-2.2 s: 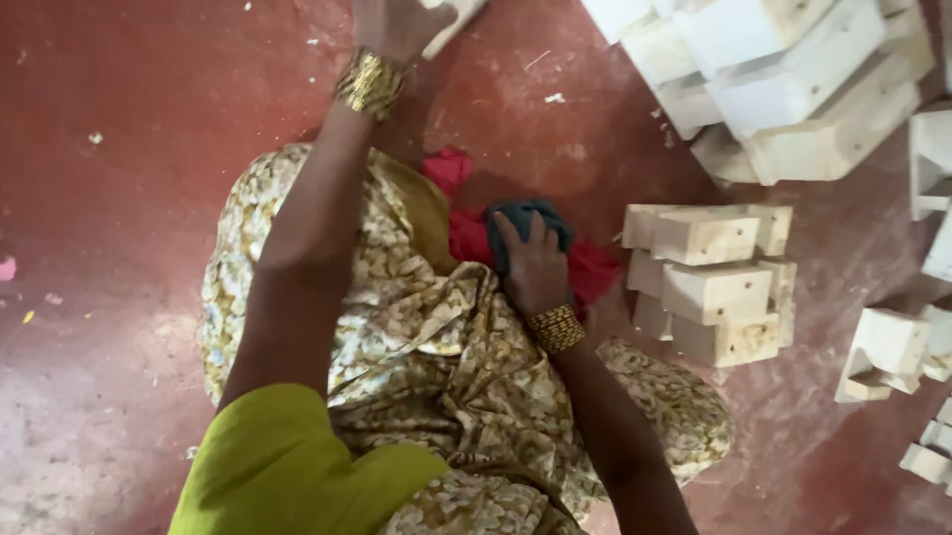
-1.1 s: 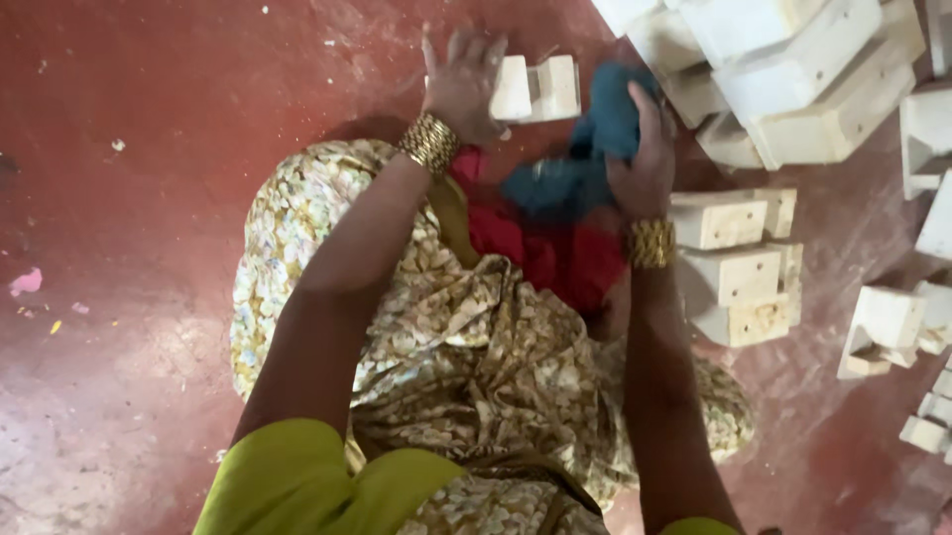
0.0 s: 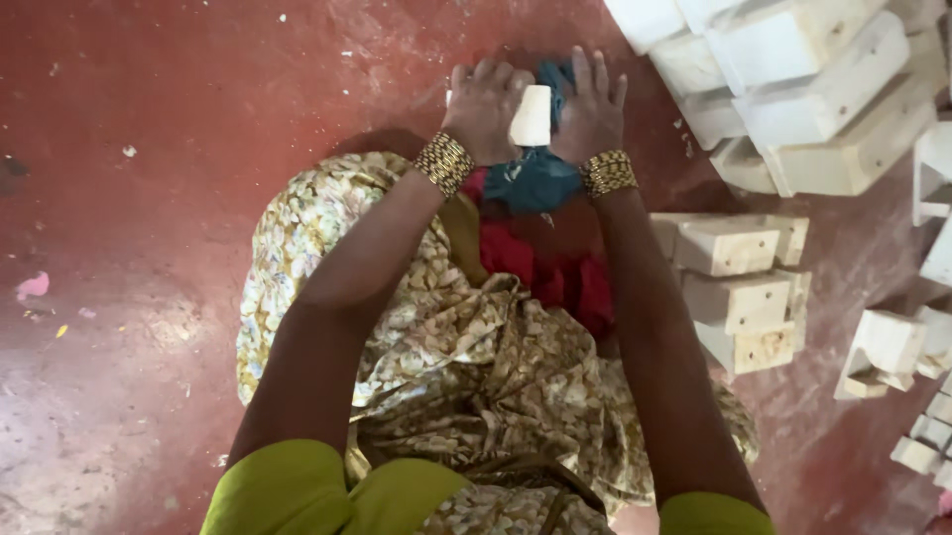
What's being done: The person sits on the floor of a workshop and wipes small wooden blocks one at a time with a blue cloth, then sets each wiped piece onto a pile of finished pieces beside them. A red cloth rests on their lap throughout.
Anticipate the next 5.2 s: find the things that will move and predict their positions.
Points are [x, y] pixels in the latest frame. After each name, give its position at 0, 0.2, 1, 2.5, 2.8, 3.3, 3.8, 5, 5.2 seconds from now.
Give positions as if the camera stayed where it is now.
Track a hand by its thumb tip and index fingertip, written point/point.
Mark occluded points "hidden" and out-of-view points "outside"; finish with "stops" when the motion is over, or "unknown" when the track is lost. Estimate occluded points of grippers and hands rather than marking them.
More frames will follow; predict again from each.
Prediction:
blue cloth: [538, 160] [545, 168] [596, 172] [540, 60] [525, 56] [519, 162] [506, 106] [480, 112] [477, 118]
notched pale wooden block: [527, 114] [527, 122] [532, 121] [560, 123] [560, 123] [572, 142] [557, 144] [738, 241] [735, 243]
left hand: [513, 150]/[523, 82] [511, 153]/[526, 85] [541, 157]/[543, 77] [522, 135]/[536, 65] [535, 109]/[526, 41] [541, 158]/[541, 141] [519, 78]/[527, 61] [488, 114]/[486, 100] [491, 109]/[489, 97]
right hand: [558, 102]/[561, 64] [553, 121]/[548, 98] [617, 125]/[609, 86] [502, 252]/[516, 217] [504, 245]/[506, 220] [552, 176]/[598, 150] [528, 218]/[553, 134] [721, 257]/[813, 231] [721, 263]/[816, 231]

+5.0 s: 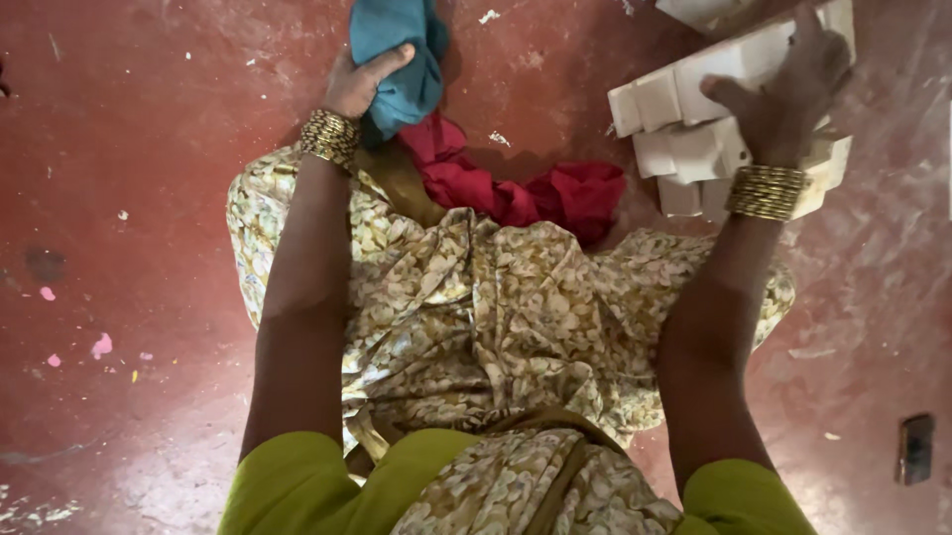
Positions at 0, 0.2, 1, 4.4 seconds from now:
blue cloth: [399, 56] [398, 64] [385, 71] [404, 83]
right hand: [712, 100]/[801, 18] [713, 106]/[805, 17] [783, 152]/[871, 104] [834, 139]/[844, 138]

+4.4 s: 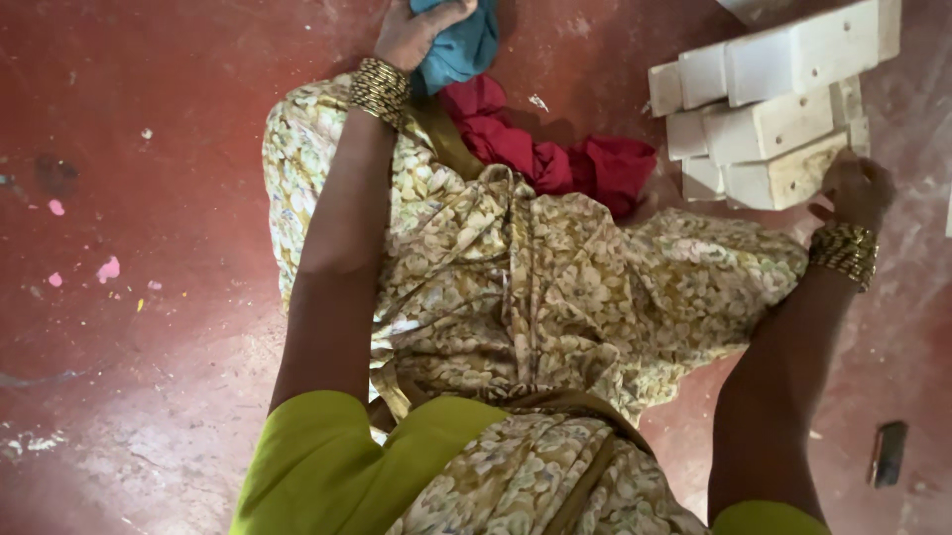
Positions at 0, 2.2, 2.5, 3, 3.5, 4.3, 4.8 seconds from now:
blue cloth: [455, 42] [526, 95] [525, 83] [526, 86] [585, 38] [539, 9] [554, 80]
left hand: [469, 4]/outside outside outside [449, 18]/outside [473, 25]/outside [480, 32]/outside [539, 12]/outside
right hand: [848, 153]/[856, 154] [538, 147]/[552, 95] [538, 137]/[552, 82] [530, 152]/[539, 90] [627, 54]/[637, 9] [513, 69]/[512, 42] [550, 100]/[593, 26]

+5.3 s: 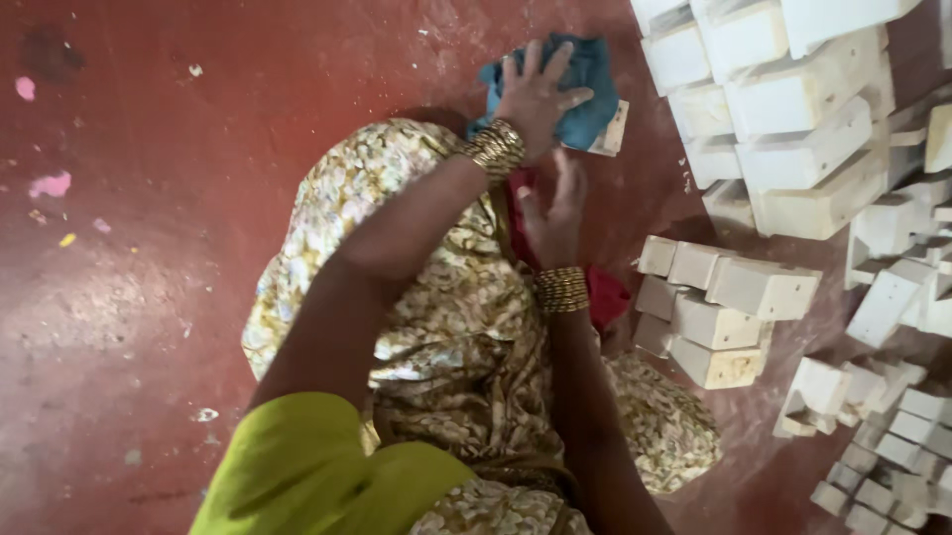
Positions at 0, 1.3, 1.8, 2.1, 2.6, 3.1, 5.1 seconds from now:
blue cloth: [562, 89] [512, 4] [493, 47] [549, 147] [623, 229] [664, 250] [575, 211]
notched pale wooden block: [602, 128] [602, 128] [602, 128] [602, 128] [602, 190] [580, 142] hidden
left hand: [555, 133]/[587, 85] outside outside [550, 107]/[547, 92] [533, 177]/[558, 114] [536, 127]/[532, 94] [564, 80]/[538, 25]
right hand: [524, 190]/[560, 152] outside [835, 419]/[893, 435] [740, 412]/[804, 426] [609, 260]/[632, 242] [663, 274]/[678, 266] [554, 274]/[561, 241]

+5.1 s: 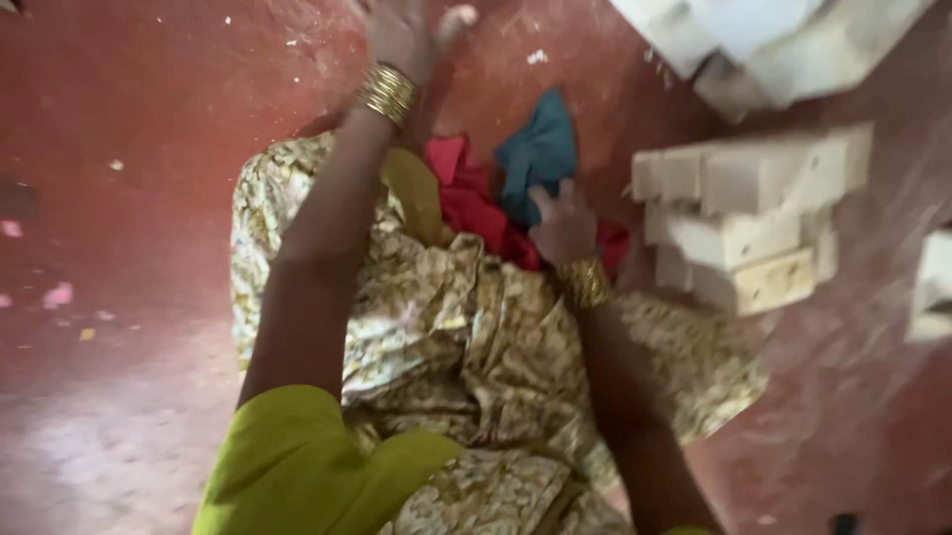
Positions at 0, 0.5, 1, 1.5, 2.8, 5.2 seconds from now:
blue cloth: [538, 153] [533, 128] [535, 128] [532, 141] [575, 99] [564, 193]
notched pale wooden block: [766, 171] [766, 171] [782, 131] [477, 66] [497, 94] hidden
left hand: [468, 19]/outside [669, 186]/[672, 110] [765, 153]/[788, 41] [463, 104]/[432, 31] [487, 114]/[483, 56] unknown
right hand: [539, 228]/[533, 191] [517, 195]/[522, 163] [526, 206]/[521, 169] [526, 214]/[523, 172] [535, 102]/[543, 77] [545, 221]/[561, 184]

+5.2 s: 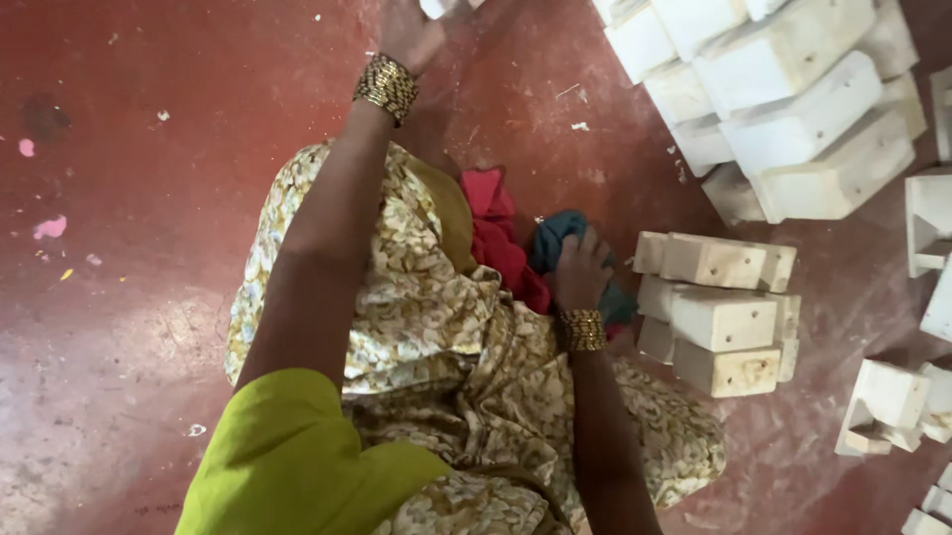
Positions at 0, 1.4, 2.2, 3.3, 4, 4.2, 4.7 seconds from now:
blue cloth: [571, 253] [571, 245] [569, 253] [588, 279] [583, 269] stops
notched pale wooden block: [714, 260] [725, 249] [558, 172] [563, 162] outside [464, 9] [464, 9]
right hand: [547, 273]/[571, 243] [543, 242]/[552, 217] [577, 263]/[593, 234] [557, 299]/[571, 284] [569, 281]/[575, 273] stops

